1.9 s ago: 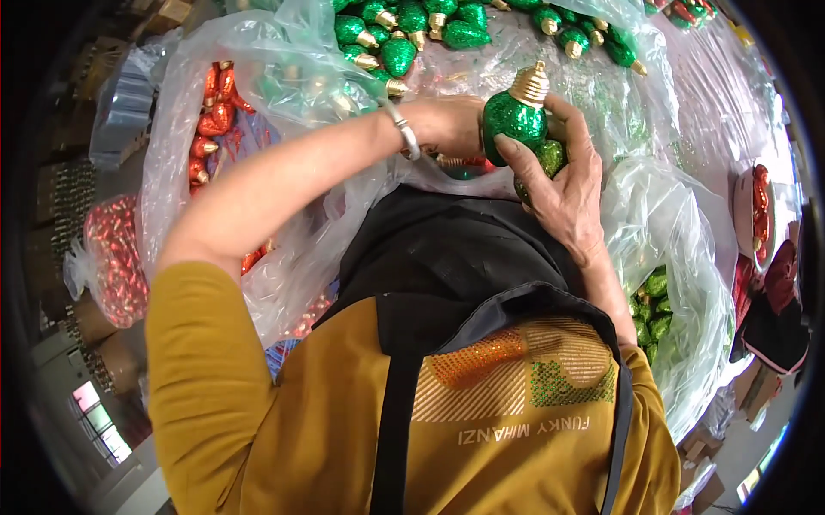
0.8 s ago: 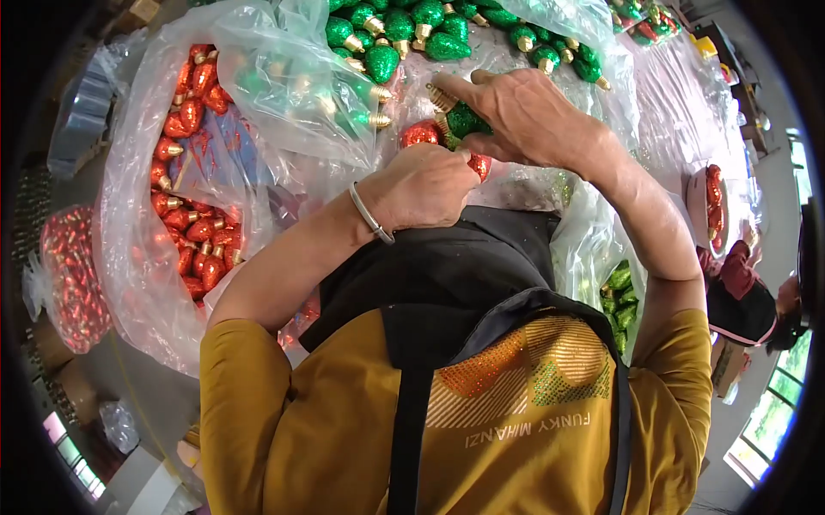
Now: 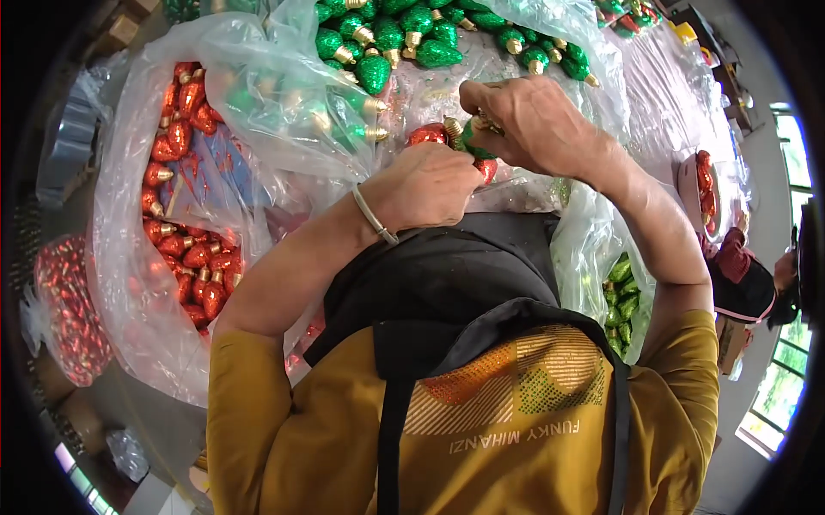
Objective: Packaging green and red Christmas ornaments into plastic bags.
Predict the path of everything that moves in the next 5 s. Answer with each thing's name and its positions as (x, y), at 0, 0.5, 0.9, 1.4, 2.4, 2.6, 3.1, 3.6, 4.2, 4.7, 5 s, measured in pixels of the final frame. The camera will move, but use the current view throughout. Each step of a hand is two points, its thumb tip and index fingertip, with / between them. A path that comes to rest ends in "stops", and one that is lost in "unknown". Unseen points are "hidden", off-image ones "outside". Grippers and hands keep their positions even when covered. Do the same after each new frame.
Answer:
clear plastic tub: (449, 144) (449, 144) (449, 144) (447, 153) (462, 146) (454, 144) (437, 153) (445, 158) (436, 156) stops
green glitter bulb ornament: (478, 138) (464, 127) (452, 137) stops
lime glitter bulb ornament: hidden hidden hidden (441, 135) (442, 127) (438, 115) (409, 140) stops
red glitter bulb ornament: (483, 169) (475, 166) (480, 159) (442, 179) stops
red glitter bulb ornament: hidden hidden hidden hidden hidden hidden hidden hidden hidden (186, 89) (171, 110)
left hand: (468, 187)/(462, 187) (455, 186)/(461, 183) (455, 181)/(459, 180) (417, 192)/(437, 165) (417, 167)/(437, 154) (419, 167)/(437, 156) (375, 179)/(398, 163) (454, 181)/(471, 155) (174, 199)/(167, 192) (197, 90)/(180, 91) (183, 110)/(165, 101)
right hand: (484, 137)/(476, 108) (504, 149)/(504, 148) (488, 113)/(486, 102) (435, 114)/(440, 98) (452, 140)/(425, 102) (458, 132)/(453, 101) (559, 160)/(567, 136) (593, 304)/(607, 304) (606, 314)/(613, 305) (643, 267)/(641, 258) (523, 108)/(538, 105)

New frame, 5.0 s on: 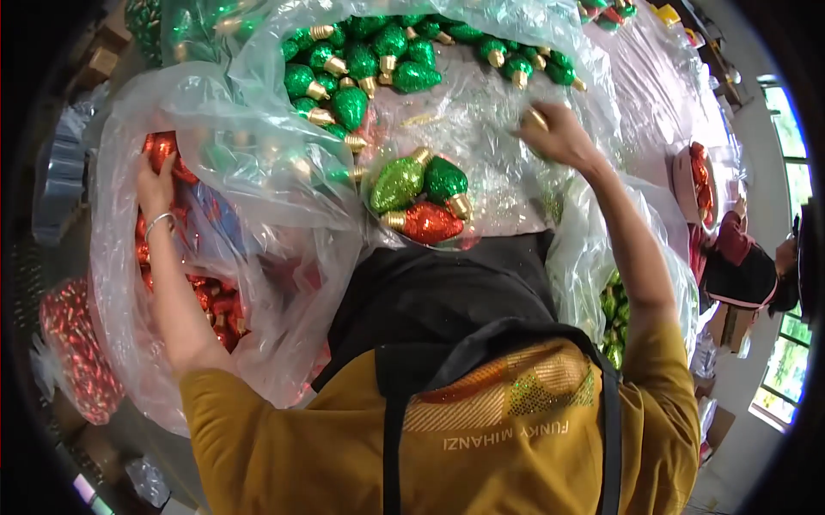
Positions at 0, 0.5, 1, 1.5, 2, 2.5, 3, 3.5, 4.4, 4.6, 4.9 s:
clear plastic tub: (423, 200) (423, 200) (423, 200) (423, 200) (423, 200) (423, 200) (457, 179) (434, 178) (440, 177) (440, 167) (464, 164)
red glitter bulb ornament: (160, 149) (422, 174) (418, 137) (429, 129) (426, 151) (447, 136) (452, 145) (443, 144) (437, 135) (434, 126) (463, 112)
green glitter bulb ornament: hidden (438, 53) (466, 152) (446, 173) (454, 187) (452, 185) (444, 189) (431, 190) (439, 182) (443, 165) (541, 126)
lime glitter bulb ornament: (534, 121) (473, 98) (516, 204) (529, 200) (529, 186) (483, 160) (494, 183) (466, 203) (471, 177) (465, 172) (477, 168)
left hand: (172, 149)/(153, 141) (391, 204)/(404, 142) (434, 155)/(431, 123) (411, 144)/(413, 132) (436, 175)/(453, 128) (430, 189)/(451, 132) (422, 194)/(459, 137) (413, 209)/(439, 164) (435, 227)/(436, 216) (442, 219)/(447, 203) (455, 177)/(466, 134)
right hand: (519, 130)/(533, 125) (444, 70)/(443, 62) (489, 161)/(465, 121) (460, 189)/(456, 134) (453, 180)/(442, 149) (477, 115)/(469, 100) (501, 184)/(491, 167) (454, 210)/(457, 174) (461, 210)/(466, 155) (452, 191)/(459, 136) (470, 196)/(472, 142)

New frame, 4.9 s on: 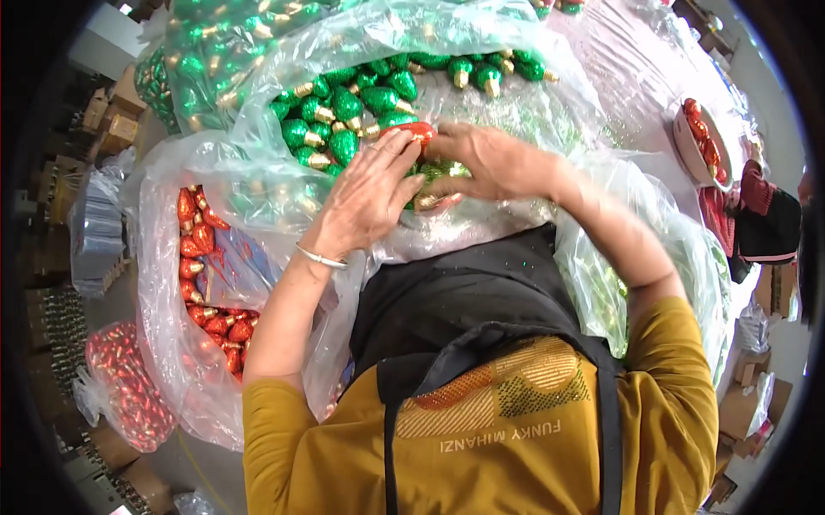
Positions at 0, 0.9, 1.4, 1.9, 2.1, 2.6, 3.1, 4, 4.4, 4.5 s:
clear plastic tub: (419, 178) (638, 62) (571, 9) (571, 9) (571, 9) (571, 9) (571, 9) hidden hidden hidden
red glitter bulb ornament: (412, 134) (649, 42) outside hidden hidden hidden hidden hidden hidden hidden
green glitter bulb ornament: (488, 124) (630, 43) hidden hidden hidden hidden hidden hidden hidden hidden
clear plastic tub: hidden hidden hidden hidden hidden hidden hidden (476, 206) (424, 193) (430, 203)
red glitter bulb ornament: hidden hidden hidden hidden hidden hidden hidden (207, 222) (338, 151) (337, 175)
left hand: (416, 190)/(417, 152) (277, 210)/(273, 202) (237, 218)/(235, 215) (213, 256)/(212, 251) (212, 301)/(212, 300) (205, 273)/(195, 270) (191, 176)/(186, 180) (217, 228)/(190, 213) (337, 190)/(313, 151) (347, 198)/(338, 164)
right hand: (433, 203)/(427, 157) (635, 58)/(641, 52) (643, 42)/(653, 34) (653, 76)/(659, 78) (584, 161)/(588, 152) (488, 190)/(479, 159) (580, 194)/(580, 166) (501, 194)/(502, 164) (471, 216)/(464, 198) (492, 224)/(488, 201)

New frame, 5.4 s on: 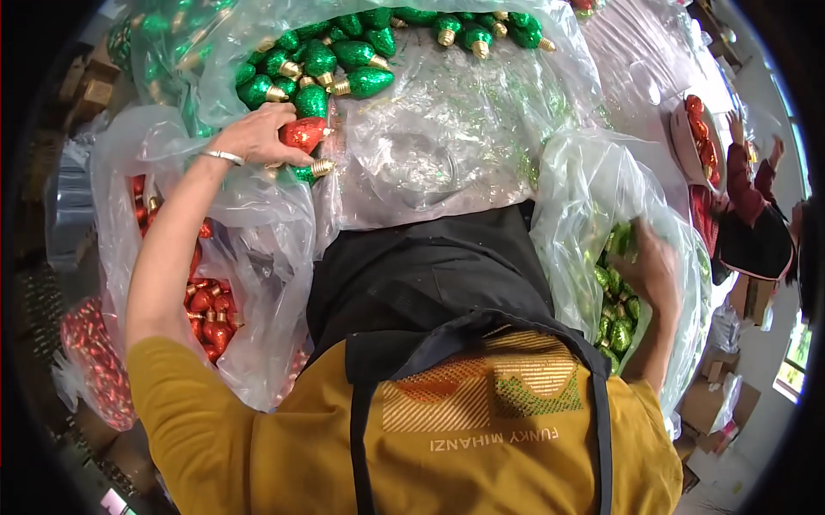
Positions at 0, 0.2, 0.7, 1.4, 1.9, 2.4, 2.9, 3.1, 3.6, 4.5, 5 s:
clear plastic tub: (415, 171) (415, 171) (422, 168) (433, 163) (411, 169) (402, 159) (412, 163) (401, 156) stops
red glitter bulb ornament: (304, 134) (316, 137) (254, 66) (434, 174) (409, 175) stops
lime glitter bulb ornament: (624, 241) (567, 170) (423, 148) stops
green glitter bulb ornament: hidden hidden (310, 96) (402, 151) (390, 160) (381, 154) (388, 156) (383, 151) stops
green glitter bulb ornament: hidden hidden hidden hidden hidden hidden hidden hidden hidden (399, 60) (539, 123)
lime glitter bulb ornament: hidden hidden hidden hidden hidden hidden hidden hidden hidden (456, 80) (568, 172)
red glitter bulb ornament: hidden hidden hidden hidden hidden hidden hidden hidden hidden (208, 286) (184, 279)
left hand: (297, 165)/(290, 123) (310, 165)/(303, 129) (293, 107)/(298, 77) (390, 192)/(395, 162) (380, 187)/(382, 178) (366, 171)/(363, 162) (366, 173)/(365, 160) (329, 182)/(333, 173) (277, 163)/(287, 138) (212, 285)/(194, 275) (196, 273)/(169, 264)
right hand: (616, 255)/(634, 226) (545, 205)/(582, 143) (471, 185)/(477, 143) (483, 183)/(486, 165) (424, 155)/(425, 147) (423, 175)/(400, 142) (414, 176)/(408, 151) (560, 193)/(564, 165) (599, 280)/(608, 256) (409, 76)/(408, 40) (535, 156)/(533, 112)

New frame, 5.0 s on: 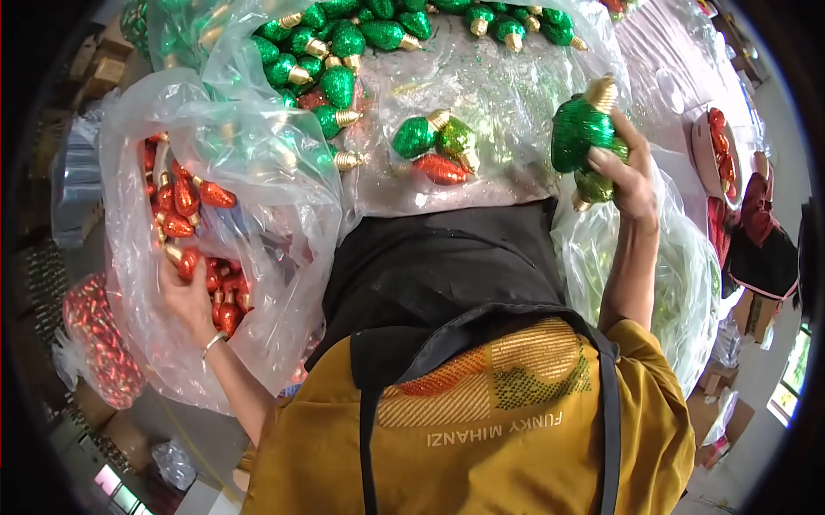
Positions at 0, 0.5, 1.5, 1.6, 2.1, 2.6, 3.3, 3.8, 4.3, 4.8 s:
clear plastic tub: (436, 151) (436, 151) (436, 151) (436, 151) (436, 151) (436, 151) (436, 151) (436, 151) (446, 129) (443, 129)
green glitter bulb ornament: (580, 129) (508, 150) (428, 98) (435, 122) (441, 155) (445, 152) (445, 152) (445, 152) (455, 135) (459, 127)
lime glitter bulb ornament: (597, 178) (541, 171) (500, 88) (499, 88) (490, 87) (483, 86) (437, 102) (433, 127) (438, 114) hidden
red glitter bulb ornament: (188, 263) (448, 114) (437, 102) (433, 102) (450, 112) (458, 112) hidden hidden hidden hidden
left hand: (201, 257)/(173, 247) (427, 128)/(457, 95) (422, 99)/(428, 86) (416, 97)/(427, 85) (434, 106)/(442, 95) (445, 99)/(445, 95) (416, 63)/(422, 53) (413, 71)/(423, 59) (420, 88)/(444, 62) (454, 108)/(467, 87)
right hand: (567, 159)/(565, 113) (510, 155)/(510, 104) (474, 101)/(463, 52) (482, 112)/(448, 83) (465, 133)/(469, 130) (475, 54)/(466, 52) (435, 76)/(454, 40) (446, 151)/(439, 119) (424, 126)/(437, 83) (475, 144)/(465, 121)

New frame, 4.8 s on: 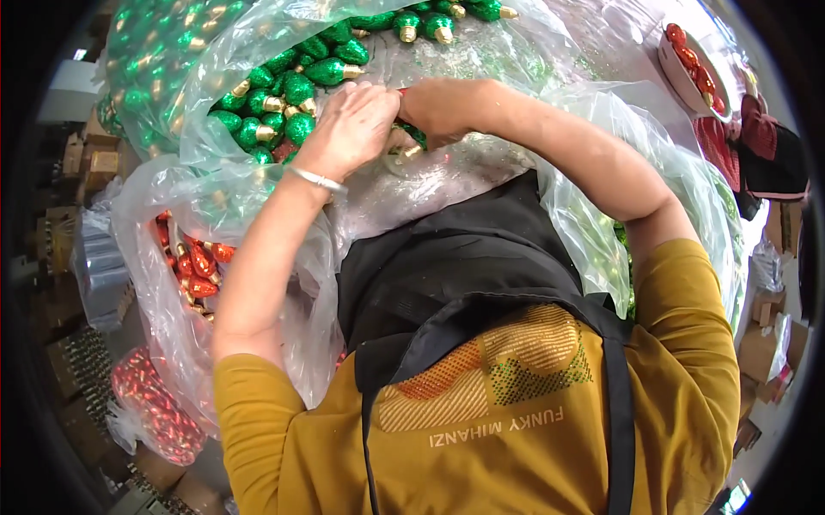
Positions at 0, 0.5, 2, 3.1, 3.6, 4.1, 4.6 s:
clear plastic tub: (402, 139) (386, 164) stops
green glitter bulb ornament: (412, 133) (409, 154) (409, 154) (409, 154) hidden hidden hidden
red glitter bulb ornament: hidden hidden (213, 266) (369, 183) (362, 192) stops
green glitter bulb ornament: hidden hidden hidden (357, 124) (331, 146) (348, 156) (311, 170)
lime glitter bulb ornament: hidden hidden hidden (436, 125) (365, 131) (407, 159) (387, 146)
left hand: (395, 119)/(399, 96) (403, 147)/(407, 92) (225, 265)/(199, 262) (352, 210)/(368, 168) (372, 222)/(369, 192) (370, 223)/(374, 200) (367, 224)/(368, 201)
right hand: (430, 143)/(415, 126) (532, 196)/(548, 191) (378, 55)/(400, 42) (375, 144)/(359, 96) (356, 162)/(332, 113) (338, 147)/(369, 141) (348, 173)/(316, 165)

